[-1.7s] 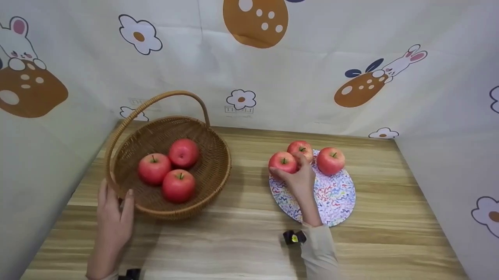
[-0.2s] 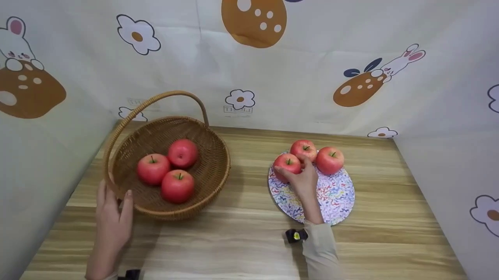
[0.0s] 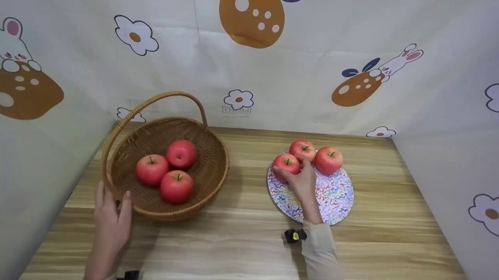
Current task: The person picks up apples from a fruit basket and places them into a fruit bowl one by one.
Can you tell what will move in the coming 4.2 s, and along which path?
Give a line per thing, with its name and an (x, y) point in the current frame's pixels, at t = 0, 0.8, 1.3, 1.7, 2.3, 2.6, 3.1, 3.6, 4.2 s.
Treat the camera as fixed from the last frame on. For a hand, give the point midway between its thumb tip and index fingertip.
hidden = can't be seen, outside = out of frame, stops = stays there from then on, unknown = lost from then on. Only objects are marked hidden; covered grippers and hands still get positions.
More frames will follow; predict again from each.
right hand: (283, 164) (287, 162) (288, 159) (287, 156) (280, 155) (276, 154) (264, 157) (252, 158) (237, 158)

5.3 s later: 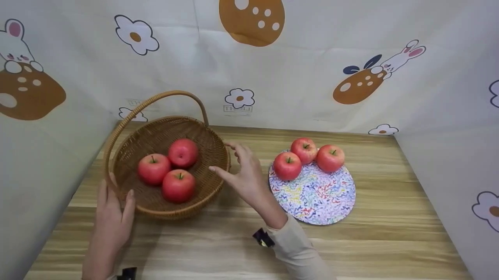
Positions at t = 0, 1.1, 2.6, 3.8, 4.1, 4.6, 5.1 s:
right hand: (214, 157) (191, 163) (179, 178) (169, 183) (167, 188) stops

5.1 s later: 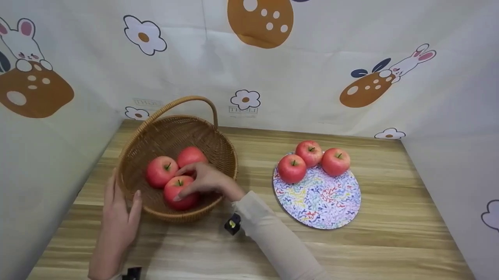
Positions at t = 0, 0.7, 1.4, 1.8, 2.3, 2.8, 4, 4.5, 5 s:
red apple: (181, 192) (175, 187) (176, 182) (176, 178) (178, 176) (181, 174) (195, 175) (199, 176) (206, 176)
right hand: (171, 191) (167, 185) (168, 180) (166, 177) (169, 175) (172, 172) (186, 174) (192, 175) (199, 175)

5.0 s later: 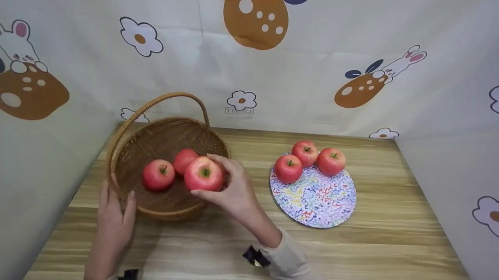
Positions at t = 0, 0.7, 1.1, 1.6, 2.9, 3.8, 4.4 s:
red apple: (203, 176) (213, 176) (218, 175) (225, 174) (248, 171) (262, 171) (271, 172)
right hand: (196, 176) (206, 175) (211, 175) (219, 174) (243, 169) (258, 170) (266, 171)

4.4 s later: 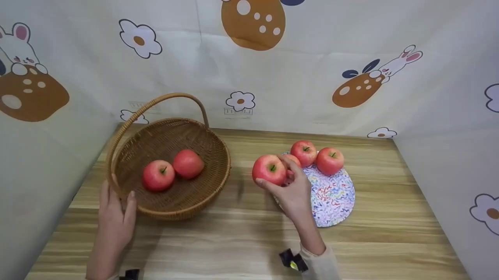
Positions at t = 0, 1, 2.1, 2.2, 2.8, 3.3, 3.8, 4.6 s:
red apple: (270, 172) (288, 172) (308, 172) (309, 171) (316, 169) (319, 167) (319, 168) (316, 171)
right hand: (265, 170) (283, 171) (304, 170) (306, 170) (313, 168) stops

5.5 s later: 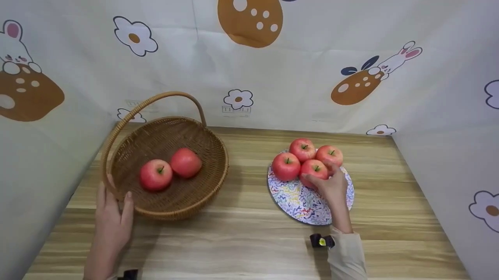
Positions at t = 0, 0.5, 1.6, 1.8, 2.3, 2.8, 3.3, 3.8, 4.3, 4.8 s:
right hand: (312, 171) (313, 171) (322, 165) (322, 163) (318, 162) (310, 163) (297, 163) (285, 163) (272, 162) (257, 160)

